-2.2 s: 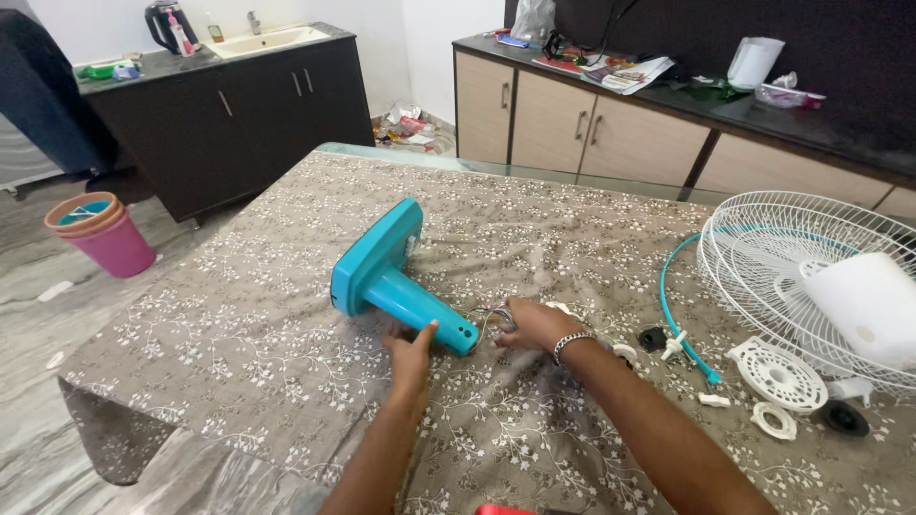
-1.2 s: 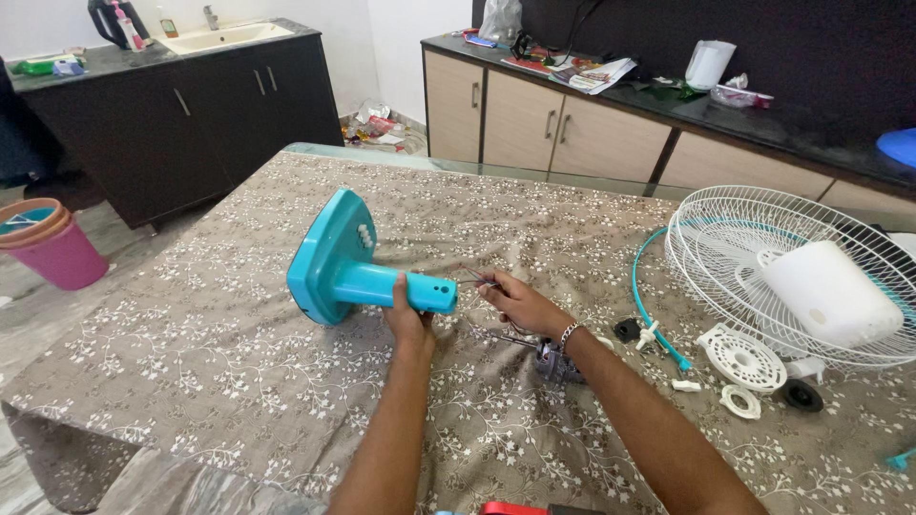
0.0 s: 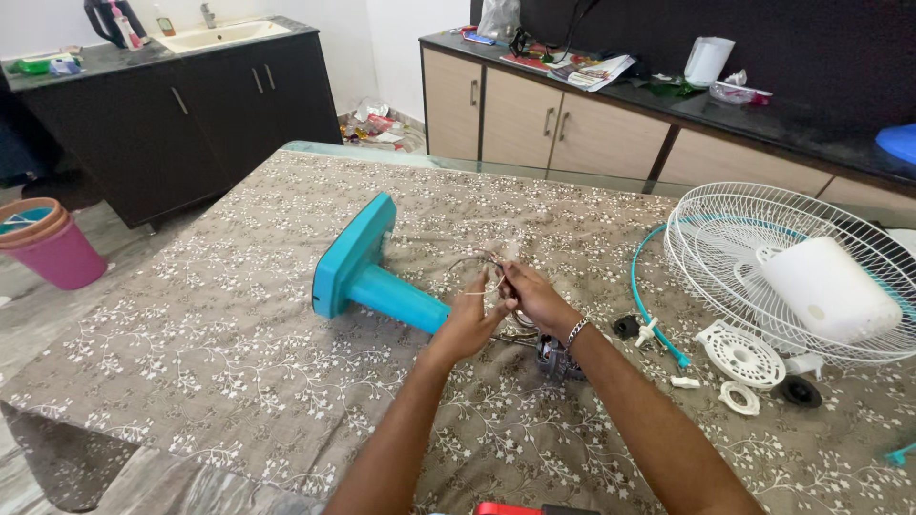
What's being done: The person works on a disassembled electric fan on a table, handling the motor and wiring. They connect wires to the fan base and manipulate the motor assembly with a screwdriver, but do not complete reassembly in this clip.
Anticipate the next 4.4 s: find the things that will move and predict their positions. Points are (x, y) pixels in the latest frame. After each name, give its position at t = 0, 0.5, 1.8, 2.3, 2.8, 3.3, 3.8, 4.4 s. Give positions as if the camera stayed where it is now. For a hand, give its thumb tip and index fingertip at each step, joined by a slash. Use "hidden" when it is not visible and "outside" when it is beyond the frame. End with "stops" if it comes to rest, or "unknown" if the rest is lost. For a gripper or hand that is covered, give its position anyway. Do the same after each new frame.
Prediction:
bundle of fan motor wires: (494, 266) (469, 274) (519, 307) (504, 295) (477, 280) (481, 289) (492, 287) (512, 290)
left hand: (513, 297)/(490, 270) (445, 247)/(459, 263) (505, 317)/(514, 319) (486, 287)/(493, 277) (439, 251)/(422, 241) (438, 247)/(447, 241) (456, 242)/(470, 248) (498, 275)/(508, 270)
right hand: (512, 262)/(501, 279) (483, 288)/(482, 302) (529, 299)/(528, 296) (526, 291)/(525, 286) (573, 254)/(557, 266) (541, 316)/(540, 304) (517, 321)/(522, 316) (530, 284)/(526, 299)

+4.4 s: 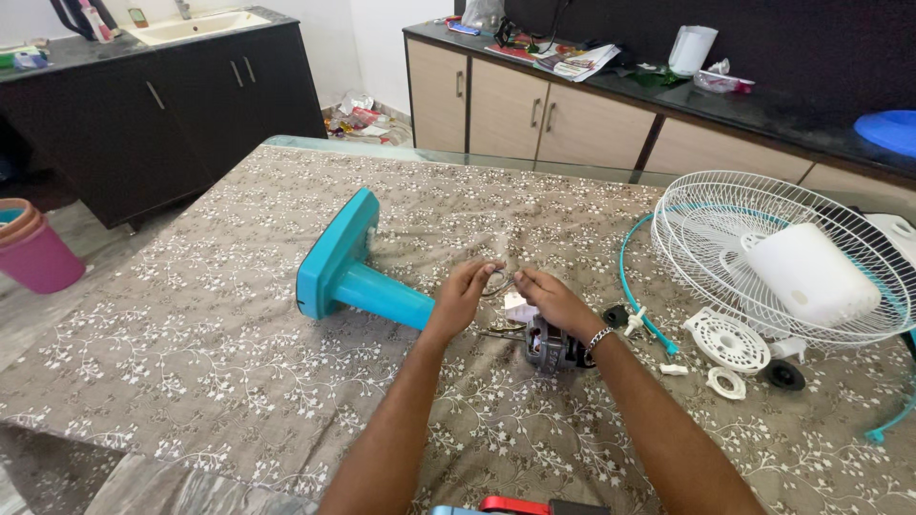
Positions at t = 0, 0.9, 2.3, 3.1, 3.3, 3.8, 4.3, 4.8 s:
bundle of fan motor wires: (501, 283) (448, 288) (463, 303) (460, 284) (459, 287) (466, 304) (471, 303) (460, 290)
left hand: (486, 269)/(496, 264) (445, 271)/(439, 261) (456, 310)/(459, 297) (451, 290)/(455, 289) (456, 292)/(456, 293) (461, 306)/(467, 284) (464, 301)/(468, 288) (453, 289)/(452, 280)
right hand: (519, 278)/(515, 292) (461, 304)/(458, 302) (464, 298)/(474, 302) (466, 300)/(465, 294) (465, 306)/(465, 302) (483, 312)/(483, 327) (481, 306)/(481, 319) (465, 304)/(466, 287)

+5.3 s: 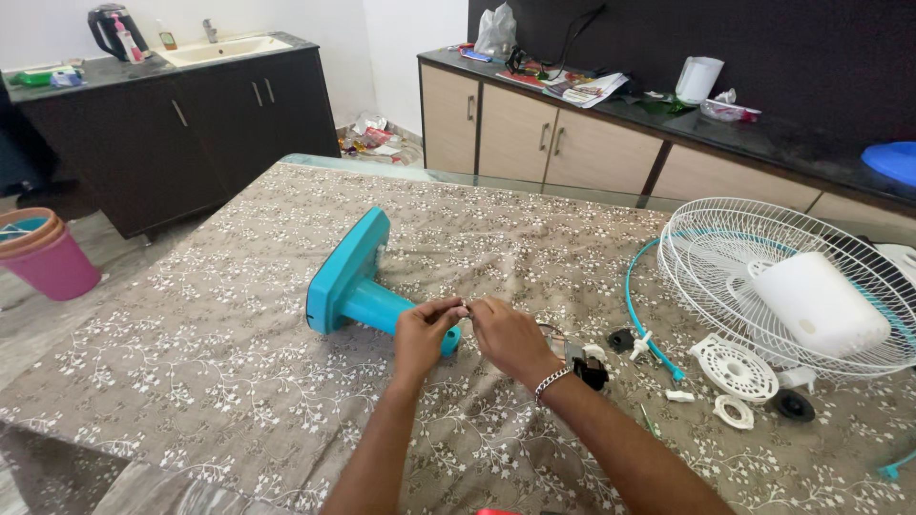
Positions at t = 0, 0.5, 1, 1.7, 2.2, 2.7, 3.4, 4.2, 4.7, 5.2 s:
bundle of fan motor wires: (467, 309) (472, 314) (479, 321) (487, 310) (483, 313) (488, 304) (491, 306) (492, 302) (490, 312) (490, 325)
left hand: (459, 311)/(459, 300) (464, 312)/(464, 305) (402, 317)/(369, 322) (405, 285)/(404, 286) (408, 293)/(416, 290) (432, 308)/(436, 290) (452, 320)/(452, 290) (451, 321)/(454, 293) (450, 315)/(454, 293) (453, 314)/(455, 301)
right hand: (475, 318)/(477, 311) (479, 321)/(477, 320) (486, 329)/(497, 331) (492, 316)/(499, 319) (488, 319)/(499, 326) (493, 310)/(494, 311) (492, 314)/(497, 320) (499, 311)/(497, 311) (492, 320)/(499, 323) (488, 335)/(498, 320)

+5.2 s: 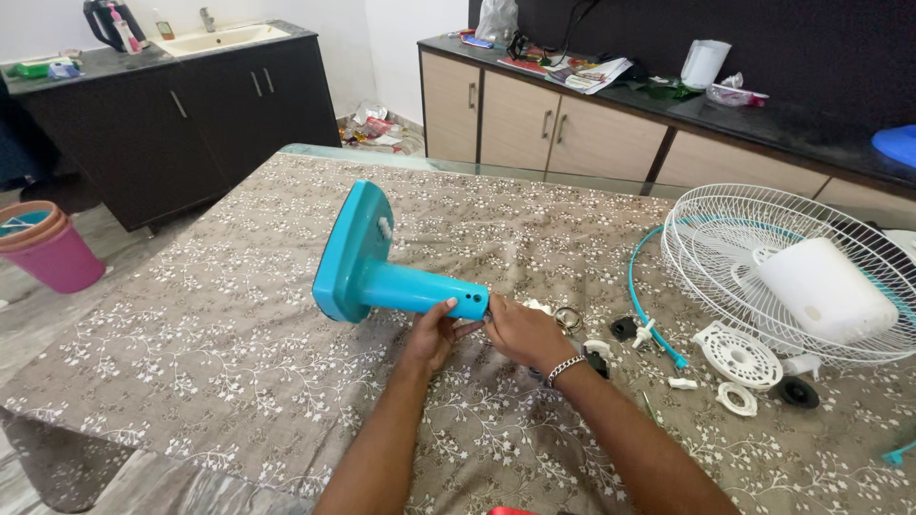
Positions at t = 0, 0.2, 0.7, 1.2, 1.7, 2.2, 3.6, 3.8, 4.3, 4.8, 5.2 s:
teal fan base: (376, 276) (381, 277) (384, 276) (387, 274) (387, 273) (385, 275) (373, 266) (368, 264) (366, 262) (381, 256) (395, 248)
bundle of fan motor wires: (490, 312) (489, 309) (487, 308) (494, 307) (499, 313) (498, 307) (484, 304) (490, 303) (501, 298) (494, 287) (491, 291)
left hand: (453, 301)/(454, 288) (448, 298)/(454, 290) (448, 296)/(451, 290) (455, 290)/(452, 287) (461, 289)/(449, 287) (460, 286)/(448, 284) (440, 283)/(427, 276) (427, 282)/(423, 274) (374, 276)/(410, 262) (356, 278)/(405, 260) (360, 278)/(415, 261)
right hand: (488, 322)/(498, 306) (486, 321)/(498, 305) (486, 315)/(494, 310) (490, 312)/(501, 307) (501, 322)/(510, 324) (497, 323)/(506, 308) (488, 312)/(496, 316) (499, 311)/(508, 316) (514, 304)/(522, 310) (499, 298)/(499, 291) (501, 298)/(498, 298)

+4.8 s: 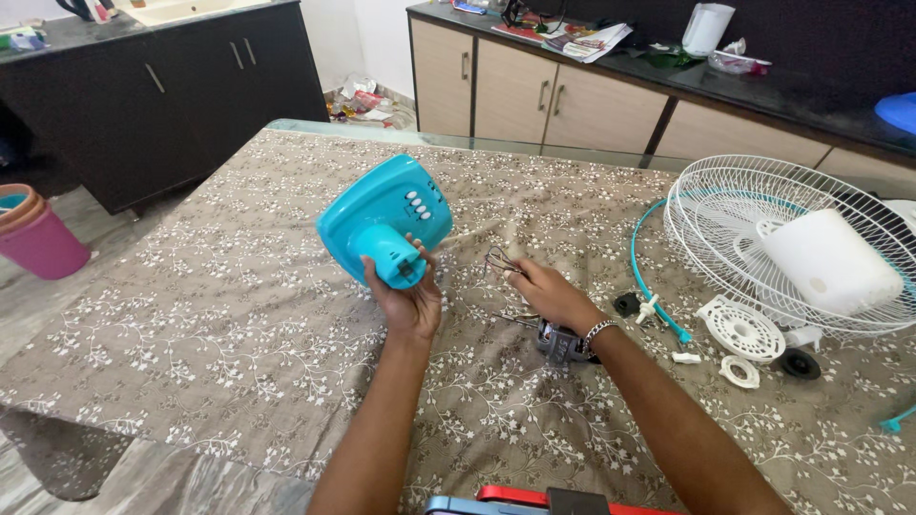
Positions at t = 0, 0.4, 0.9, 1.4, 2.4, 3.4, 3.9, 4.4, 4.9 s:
teal fan base: (385, 233) (400, 225) (399, 236) (398, 240) (361, 264) stops
bundle of fan motor wires: (502, 263) (500, 266) (487, 277) (491, 281) (503, 265) (514, 271) stops
left hand: (361, 257)/(411, 237) (365, 256)/(421, 237) (413, 267)/(434, 244) (431, 278)/(443, 250) (441, 277)/(412, 284) (508, 275)/(512, 256) (508, 270)/(513, 261) (492, 276)/(493, 262) (498, 288)/(502, 271)
right hand: (508, 274)/(508, 267) (512, 274)/(508, 274) (501, 283)/(498, 287) (491, 288)/(498, 280) (520, 274)/(514, 270) (534, 273)/(525, 261) (526, 280)/(522, 278) (519, 288)/(523, 282) (524, 273)/(527, 277)

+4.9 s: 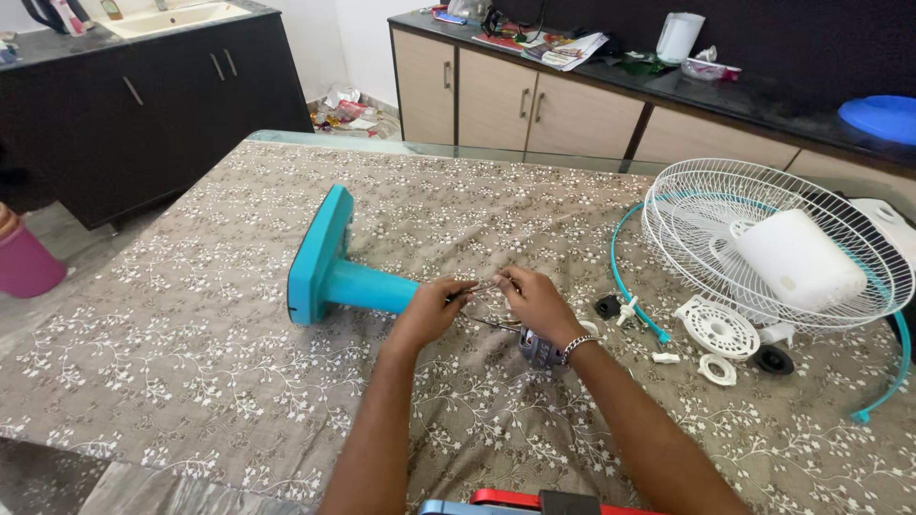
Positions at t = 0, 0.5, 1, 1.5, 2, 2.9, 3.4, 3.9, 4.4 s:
left hand: (471, 297)/(476, 280) (477, 306)/(486, 315) (467, 287)/(475, 289) (471, 276)/(470, 271) (469, 280)/(460, 268) (468, 277)/(470, 273) (469, 287)/(471, 279) (471, 289)/(473, 281) (439, 278)/(414, 284)
right hand: (496, 281)/(501, 285) (507, 267)/(508, 266) (490, 291)/(483, 279) (472, 290)/(469, 275) (478, 293)/(478, 286) (484, 289)/(492, 288) (485, 283)/(482, 288) stops

